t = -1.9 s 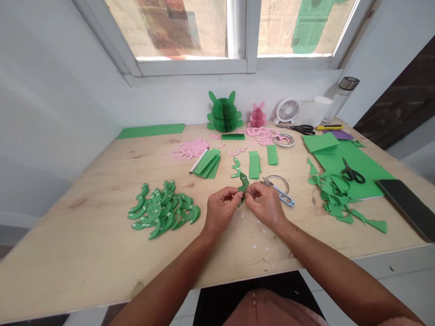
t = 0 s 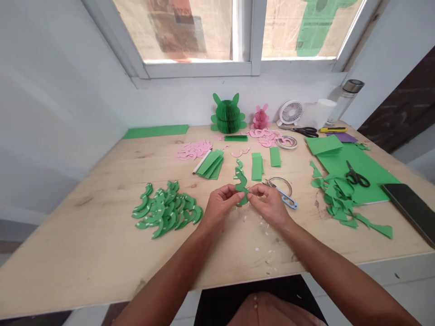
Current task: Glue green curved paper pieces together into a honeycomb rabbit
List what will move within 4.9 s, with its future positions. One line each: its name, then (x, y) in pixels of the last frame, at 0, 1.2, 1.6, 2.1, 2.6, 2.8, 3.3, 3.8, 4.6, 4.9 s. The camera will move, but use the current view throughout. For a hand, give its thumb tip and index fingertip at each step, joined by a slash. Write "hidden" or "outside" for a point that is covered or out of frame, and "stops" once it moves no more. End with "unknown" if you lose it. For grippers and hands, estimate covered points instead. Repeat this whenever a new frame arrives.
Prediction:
green curved paper piece: (242, 188) (240, 192) (236, 194) (240, 202) (244, 207) (244, 208) (245, 212) (244, 208) stops
left hand: (246, 194)/(243, 194) (237, 189)/(237, 187) (233, 186)/(232, 186) (242, 192)/(240, 195) (245, 194)/(245, 198) (244, 194)/(246, 198) (249, 198)/(248, 204) (247, 196)/(246, 201) stops

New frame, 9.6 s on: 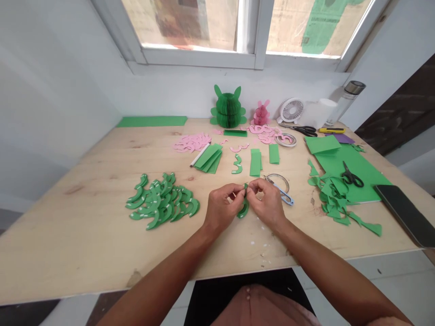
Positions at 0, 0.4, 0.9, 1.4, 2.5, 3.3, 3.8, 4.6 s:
green curved paper piece: (245, 202) (245, 202) (245, 202) (245, 202) (244, 196) (237, 181) (237, 180) (247, 174)
left hand: (243, 193)/(247, 195) (243, 194)/(247, 195) (243, 193)/(247, 195) (244, 192)/(247, 195) (241, 186)/(241, 188) (234, 181)/(233, 183) (235, 180)/(234, 182) (245, 192)/(243, 192)
right hand: (250, 191)/(249, 194) (249, 190)/(249, 194) (249, 190)/(249, 193) (250, 191)/(249, 194) (247, 187)/(247, 192) (255, 183)/(251, 189) (244, 191)/(243, 192) (253, 181)/(255, 183)

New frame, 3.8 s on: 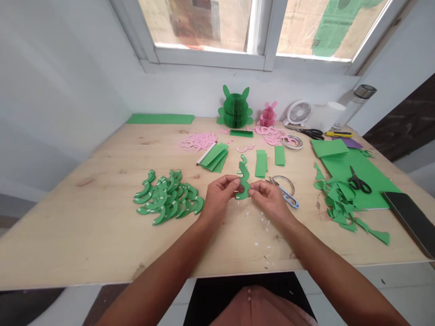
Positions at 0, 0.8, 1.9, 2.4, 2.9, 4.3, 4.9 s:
green curved paper piece: (244, 180) (253, 175) (248, 172) (250, 171) (252, 172) stops
left hand: (242, 180)/(240, 182) (251, 193)/(249, 192) (249, 190)/(247, 191) (248, 191)/(248, 196) stops
right hand: (250, 191)/(249, 193) (260, 182)/(261, 184) (260, 184)/(259, 184) (253, 192)/(251, 194) (254, 191)/(251, 195) stops

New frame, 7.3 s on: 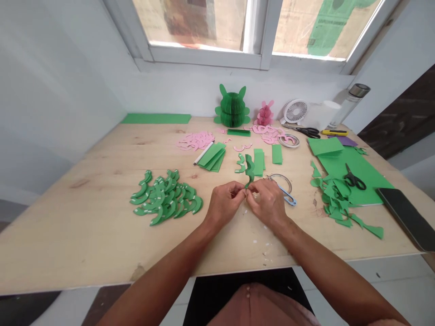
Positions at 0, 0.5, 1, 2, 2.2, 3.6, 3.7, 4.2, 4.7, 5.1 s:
green curved paper piece: (249, 171) (252, 172) (250, 171) (249, 170) (250, 169) (256, 168) (255, 168) (256, 167) (259, 169) (257, 172)
left hand: (245, 193)/(247, 195) (245, 194)/(248, 196) (244, 193)/(247, 195) (247, 189)/(244, 189) (246, 187)/(245, 188) (244, 184)/(243, 187) (243, 182)/(242, 186) (233, 181)/(237, 176) (193, 198)/(197, 196) (154, 232)/(154, 220)
right hand: (251, 191)/(249, 193) (252, 191)/(250, 195) (254, 189)/(253, 192) (253, 184)/(254, 191) (253, 183)/(256, 190) (258, 178)/(257, 184) (258, 178)/(258, 183) (259, 177)/(260, 180) (261, 179)/(260, 183) (260, 181)/(259, 184)

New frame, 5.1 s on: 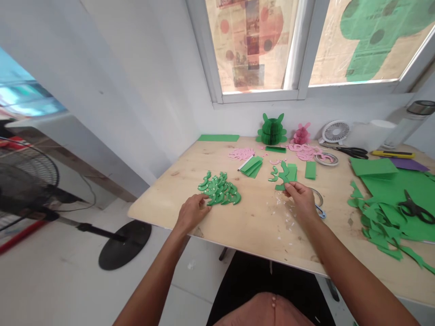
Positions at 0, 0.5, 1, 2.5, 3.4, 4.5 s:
green curved paper piece: (283, 177) (281, 178) (276, 178) (281, 175) (277, 177) (274, 177)
green curved paper piece: hidden (209, 196) (244, 181) (275, 177) (274, 178) (272, 178)
left hand: (208, 208)/(209, 201) (203, 210)/(200, 211) (240, 193)/(238, 190) (272, 176)/(270, 182) stops
right hand: (284, 184)/(284, 188) (281, 185)/(281, 190) (278, 185)/(278, 191) (281, 183)/(280, 188) (278, 184)/(275, 186) (276, 186)/(272, 187)

